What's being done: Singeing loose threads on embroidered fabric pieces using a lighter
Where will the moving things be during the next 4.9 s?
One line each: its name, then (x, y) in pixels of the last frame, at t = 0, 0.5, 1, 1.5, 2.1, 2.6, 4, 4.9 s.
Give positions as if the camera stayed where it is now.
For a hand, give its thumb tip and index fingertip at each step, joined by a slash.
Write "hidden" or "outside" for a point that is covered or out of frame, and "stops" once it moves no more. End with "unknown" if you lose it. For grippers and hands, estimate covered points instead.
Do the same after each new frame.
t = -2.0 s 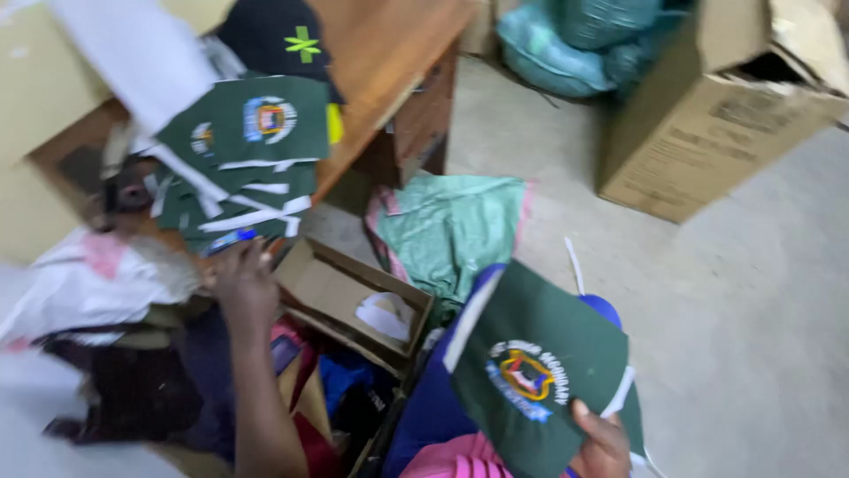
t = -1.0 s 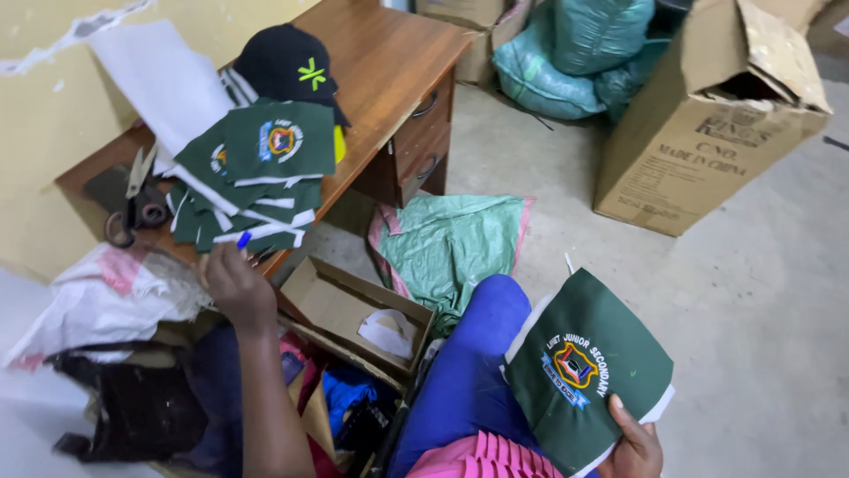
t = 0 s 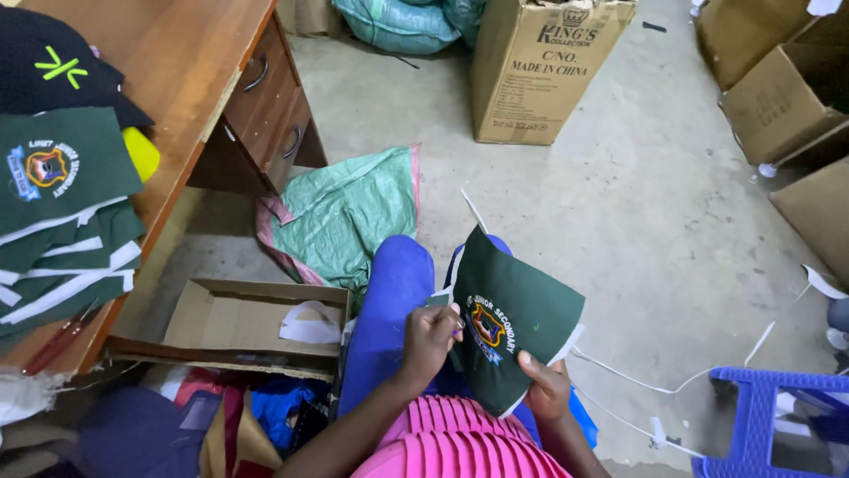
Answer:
blue lighter: (454, 328) (454, 323) (456, 318) (459, 320) (462, 327) (459, 324) (476, 322) hidden
left hand: (454, 308)/(459, 334) (450, 305)/(453, 329) (457, 293)/(452, 327) (459, 295)/(451, 331) (464, 300)/(460, 337) (459, 299)/(459, 335) (483, 301)/(470, 333) (491, 306)/(483, 334)

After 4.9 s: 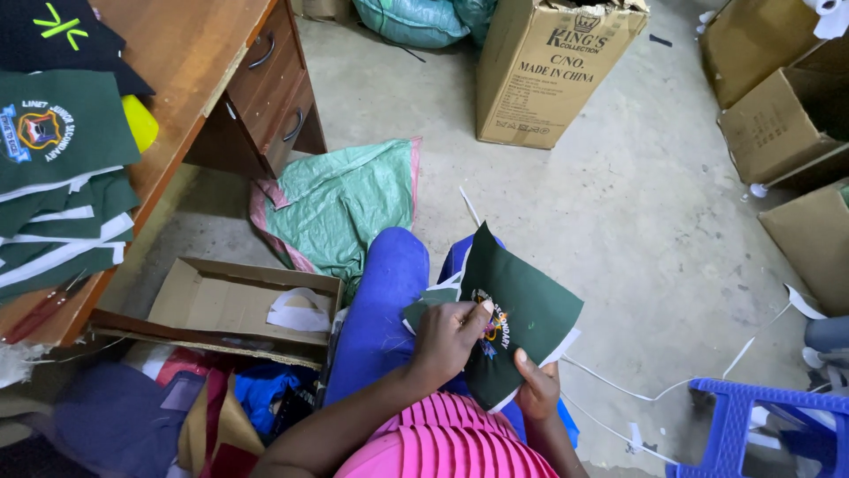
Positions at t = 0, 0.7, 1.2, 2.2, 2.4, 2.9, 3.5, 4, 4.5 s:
green embroidered fabric piece: (516, 313) (523, 308) (520, 308) (517, 312) (513, 314) (431, 344) (445, 328) stops
blue lighter: hidden hidden hidden hidden hidden (457, 297) (22, 284) (20, 292) (22, 297)
red thread snips: (44, 309) (44, 309) (44, 309) (44, 309) (44, 309) (44, 309) hidden hidden (172, 283)
left hand: (487, 304)/(477, 331) (490, 325)/(481, 349) (482, 316)/(469, 345) (461, 294)/(449, 323) (466, 294)/(463, 319) (470, 299)/(471, 294) (40, 286)/(11, 265) (44, 296)/(17, 290) (176, 287)/(178, 273)
right hand: (519, 351)/(524, 311) (538, 343)/(539, 309) (541, 342)/(537, 309) (546, 343)/(544, 314) (543, 344)/(540, 310) (467, 345)/(447, 331) (471, 331)/(470, 303) (469, 334)/(468, 306) (466, 357)/(468, 315)

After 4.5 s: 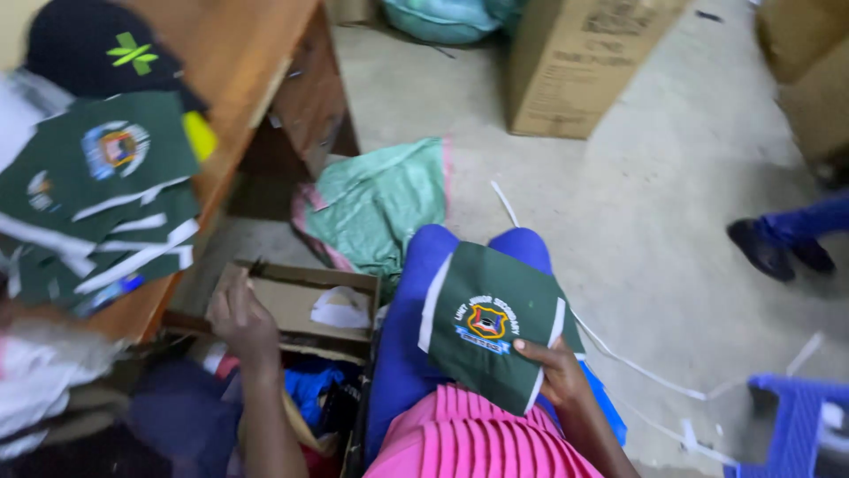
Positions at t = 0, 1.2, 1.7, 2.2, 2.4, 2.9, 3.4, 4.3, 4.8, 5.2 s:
green embroidered fabric piece: (494, 323) (531, 310) (530, 310) (536, 309) (534, 309) (529, 307) (528, 310) (528, 319) stops
red thread snips: (239, 279) (524, 322) (524, 321) (526, 322) (527, 320) (523, 318) (524, 319) (511, 314) (518, 319) (519, 320)
left hand: (242, 282)/(243, 270) (519, 333)/(528, 298) (517, 333)/(526, 299) (522, 334)/(530, 299) (524, 332)/(528, 299) (521, 328)/(524, 298) (519, 331)/(523, 299) (509, 320)/(518, 293) (515, 329)/(525, 300) (509, 324)/(528, 302)
right hand: (514, 345)/(513, 304) (536, 351)/(534, 314) (540, 348)/(538, 309) (538, 349)/(539, 311) (537, 349)/(537, 312) (538, 345)/(541, 306) (547, 338)/(543, 303) (547, 337)/(536, 303) (549, 335)/(541, 305) (549, 337)/(544, 305)

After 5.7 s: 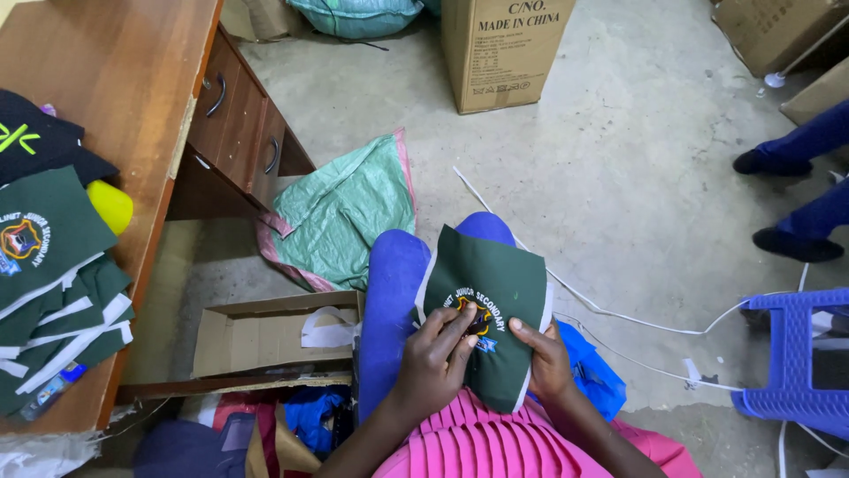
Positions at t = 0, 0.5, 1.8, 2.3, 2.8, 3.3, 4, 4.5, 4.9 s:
green embroidered fabric piece: (487, 312) (487, 310) (485, 315) (485, 319) (485, 319) (490, 319) (475, 312) (467, 326) (305, 272)
red thread snips: (472, 324) (471, 324) (471, 322) (471, 325) (473, 321) (473, 323) (442, 395) (393, 313) (231, 309)
left hand: (470, 335)/(472, 304) (471, 337)/(472, 304) (469, 335)/(467, 305) (464, 331)/(471, 310) (467, 333)/(471, 305) (465, 331)/(478, 308) (451, 419)/(492, 416) (415, 311)/(412, 287) (255, 299)/(245, 301)
right hand: (510, 323)/(502, 293) (508, 324)/(502, 290) (507, 324)/(499, 292) (507, 327)/(500, 296) (505, 327)/(499, 299) (507, 327)/(500, 305) (516, 315)/(502, 294) (494, 304)/(493, 303) (493, 300)/(497, 290)

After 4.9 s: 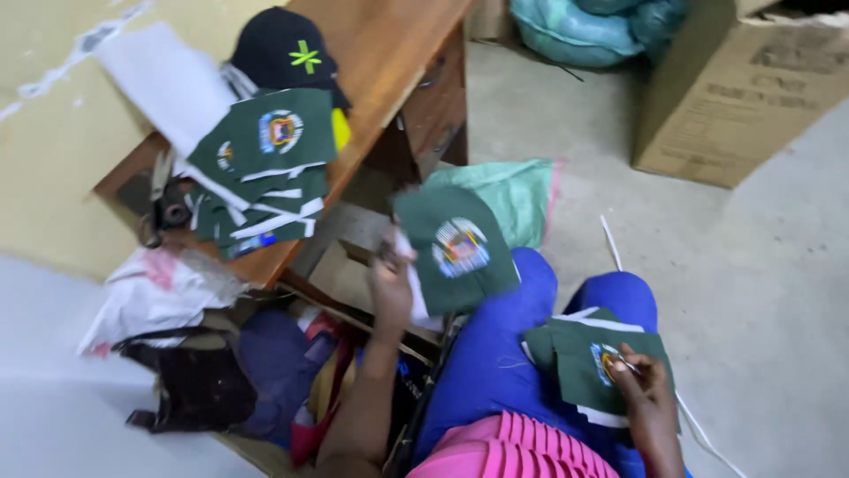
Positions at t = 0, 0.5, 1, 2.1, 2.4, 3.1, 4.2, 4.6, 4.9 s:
green embroidered fabric piece: (455, 251) (263, 137) (262, 140) (284, 141) stops
green embroidered fabric piece: (608, 372) (608, 372) (608, 372) (609, 330) (623, 359) (608, 370) (611, 373) (608, 375) (623, 373)
red thread snips: (387, 252) (229, 180) hidden hidden hidden (614, 385) hidden hidden (605, 397)
left hand: (409, 253)/(399, 251) (240, 180)/(217, 161) (328, 159)/(327, 158) (591, 401)/(621, 397) (615, 412)/(641, 415) (590, 383)/(627, 365) (593, 383)/(610, 362) (588, 375)/(612, 362) (595, 401)/(617, 379)
right hand: (618, 367)/(626, 359) (595, 360)/(597, 361) (531, 338)/(531, 342) (636, 348)/(607, 331) (650, 377)/(641, 356) (655, 379)/(649, 361) (642, 376)/(632, 360) (636, 375)/(625, 357) (655, 371)/(644, 352)

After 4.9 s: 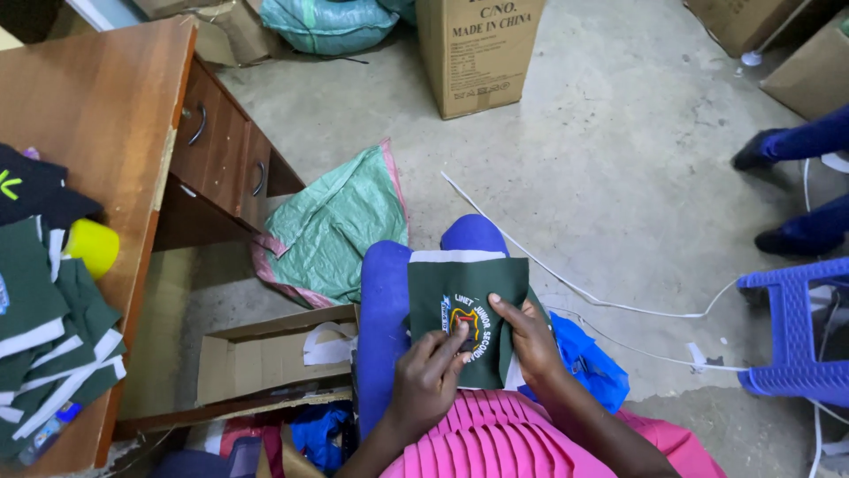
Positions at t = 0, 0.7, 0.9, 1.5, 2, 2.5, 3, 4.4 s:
red thread snips: (464, 345) hidden hidden hidden hidden (443, 345) (455, 336) (452, 343)
left hand: (461, 353)/(464, 325) (470, 354)/(471, 328) (464, 351)/(463, 325) (462, 351)/(466, 329) (455, 350)/(464, 327) (449, 356)/(443, 324) (456, 351)/(456, 323) (451, 346)/(453, 329)
right hand: (490, 298)/(480, 286) (489, 302)/(482, 292) (483, 307)/(476, 293) (477, 312)/(473, 308) (478, 314)/(472, 306) (493, 306)/(481, 295) (497, 309)/(489, 295) (481, 320)/(481, 307)

